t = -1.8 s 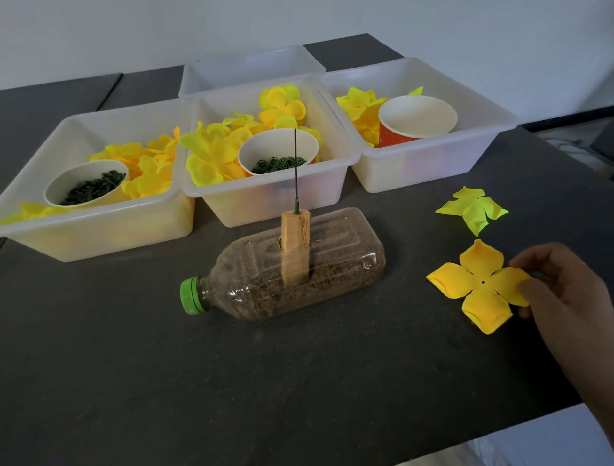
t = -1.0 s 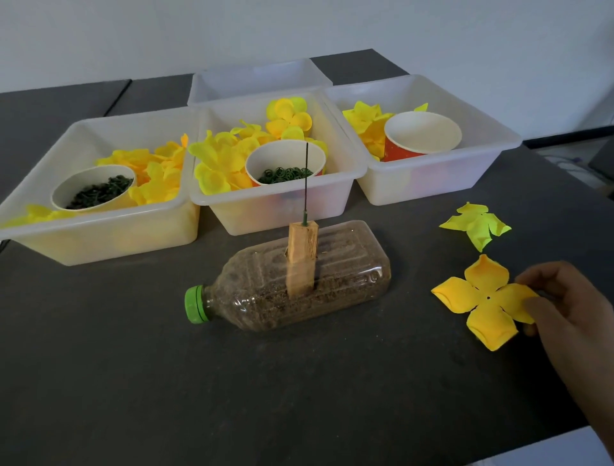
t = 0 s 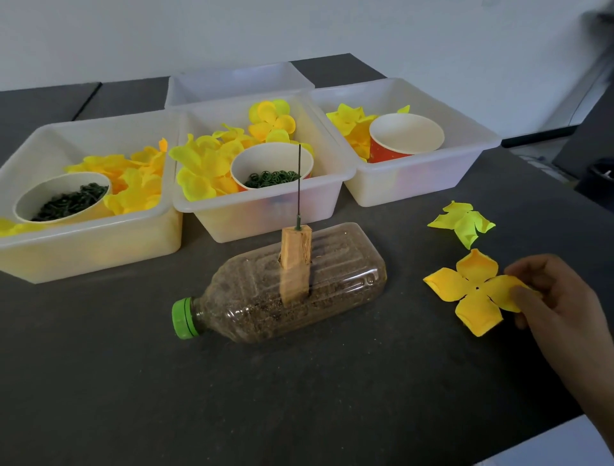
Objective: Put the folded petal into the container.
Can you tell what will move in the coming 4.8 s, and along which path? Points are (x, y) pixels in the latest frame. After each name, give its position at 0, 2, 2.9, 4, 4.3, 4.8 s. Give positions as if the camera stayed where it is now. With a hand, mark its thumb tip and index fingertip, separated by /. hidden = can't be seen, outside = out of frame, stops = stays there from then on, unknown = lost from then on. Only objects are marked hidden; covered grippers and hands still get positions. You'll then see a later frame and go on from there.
stack of yellow fabric petals: hidden hidden (487, 319) (488, 294) (480, 295) (506, 270)
yellow-green fabric petal: hidden hidden (452, 277) (413, 74) (381, 102) hidden

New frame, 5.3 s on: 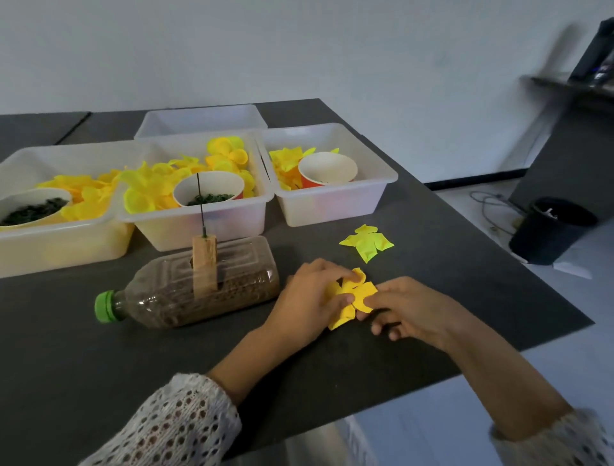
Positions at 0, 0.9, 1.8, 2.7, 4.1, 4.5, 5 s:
stack of yellow fabric petals: (351, 296) (348, 293) (356, 304) (346, 280) (340, 264) stops
yellow-green fabric petal: hidden hidden hidden (364, 289) (365, 170) (304, 122) hidden
left hand: (351, 294)/(359, 274) (353, 302)/(361, 275) (352, 295)/(351, 299) (345, 278)/(343, 286) (338, 267)/(338, 275) stops
right hand: (362, 302)/(355, 311) (353, 294)/(366, 307) (351, 279)/(363, 303) (359, 269)/(366, 301) (376, 173)/(375, 165) (304, 122)/(311, 113) (345, 196)/(354, 234)

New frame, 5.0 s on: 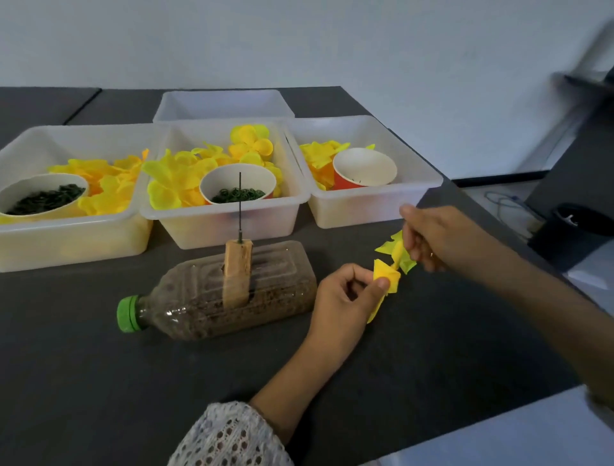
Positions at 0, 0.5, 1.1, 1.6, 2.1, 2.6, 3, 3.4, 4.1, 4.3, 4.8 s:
stack of yellow fabric petals: (387, 276) (396, 281) (398, 284) (394, 285) (383, 274) (387, 276) (389, 278) (390, 279) (391, 286) (392, 287) (394, 290)
yellow-green fabric petal: hidden hidden hidden hidden (434, 277) (394, 138) (372, 134) (362, 140) stops
right hand: (398, 204)/(404, 247) (395, 282)/(405, 288) (397, 285)/(404, 293) (398, 281)/(423, 301) (460, 259)/(482, 283) (412, 151)/(416, 154) (367, 119)/(372, 126) (414, 191)/(413, 222) (398, 284)/(396, 283) (399, 286)/(401, 297) (407, 283)/(419, 311)

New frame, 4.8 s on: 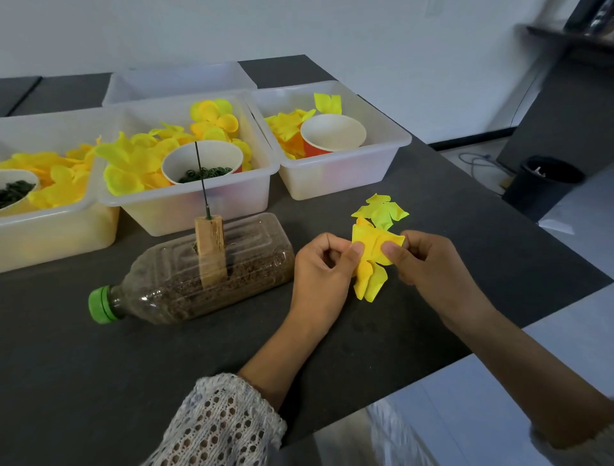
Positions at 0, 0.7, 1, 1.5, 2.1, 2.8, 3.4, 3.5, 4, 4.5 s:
stack of yellow fabric petals: (370, 250) (362, 247) (363, 248) (350, 236) (351, 232) (352, 235) (349, 231) (349, 231) (352, 232) (353, 236)
yellow-green fabric petal: hidden (384, 249) (384, 254) (434, 228) (322, 100) (304, 110) (304, 110) (304, 110) hidden hidden
yellow-green fabric petal: hidden hidden hidden (367, 245) (370, 243) (372, 243) (433, 221) (446, 201) (312, 100) (309, 108)
left hand: (356, 243)/(354, 256) (352, 242)/(353, 254) (355, 243)/(355, 255) (342, 235)/(346, 252) (345, 232)/(345, 249) (347, 232)/(347, 248) (344, 230)/(346, 248) (344, 230)/(347, 248) (348, 231)/(346, 247) (349, 231)/(347, 246)
right hand: (382, 241)/(396, 266) (398, 245)/(390, 255) (386, 237)/(373, 250) (460, 216)/(437, 224) (338, 87)/(337, 87) (346, 207)/(375, 233) (454, 213)/(452, 234) (461, 187)/(458, 213) (329, 67)/(329, 88) (345, 177)/(363, 213)

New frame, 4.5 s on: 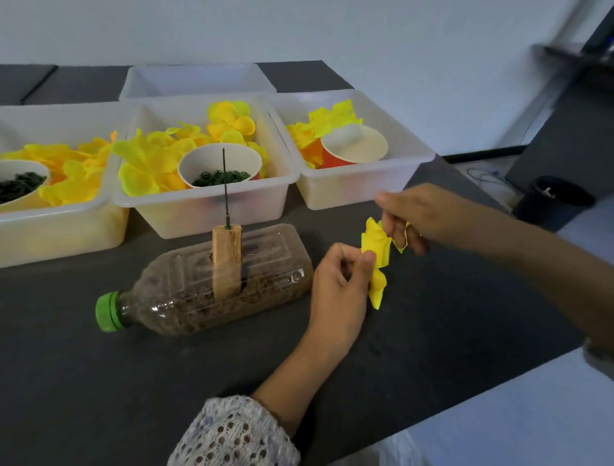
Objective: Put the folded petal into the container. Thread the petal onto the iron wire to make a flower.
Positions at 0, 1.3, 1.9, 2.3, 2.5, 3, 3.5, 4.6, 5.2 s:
stack of yellow fabric petals: (376, 255) (372, 258) (374, 250) (332, 109) hidden hidden hidden hidden hidden
yellow-green fabric petal: hidden (352, 76) (335, 114) hidden hidden hidden hidden hidden hidden
left hand: (372, 250)/(369, 265) (361, 243)/(361, 266) (348, 243)/(357, 257) (356, 243)/(375, 250) (369, 252)/(383, 259) (388, 282)/(398, 294) (206, 266)/(225, 280) (221, 311)/(173, 240) (173, 267)/(168, 239)
right hand: (371, 193)/(386, 231) (367, 95)/(363, 97) (348, 218)/(360, 224) (349, 113)/(354, 110) (337, 100)/(341, 105) (324, 182)/(319, 192) (307, 241)/(306, 252) (195, 255)/(214, 237) (195, 260)/(212, 243)

